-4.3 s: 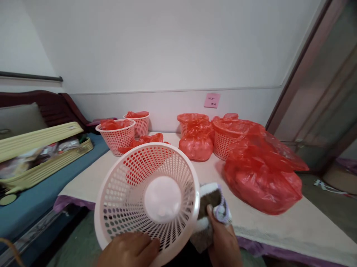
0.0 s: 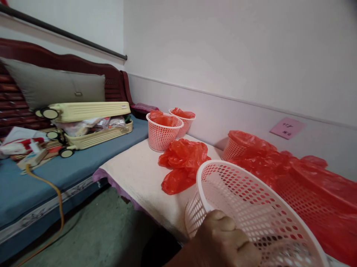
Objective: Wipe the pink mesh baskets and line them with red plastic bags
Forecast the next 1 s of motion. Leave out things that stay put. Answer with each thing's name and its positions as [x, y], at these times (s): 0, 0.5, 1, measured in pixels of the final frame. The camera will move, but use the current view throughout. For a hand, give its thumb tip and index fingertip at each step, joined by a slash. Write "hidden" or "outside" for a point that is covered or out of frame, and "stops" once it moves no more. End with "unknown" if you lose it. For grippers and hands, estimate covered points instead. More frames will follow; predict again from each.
pink mesh basket: [248, 219] [267, 229] [252, 225]
left hand: outside/[242, 259] outside outside/[246, 254]

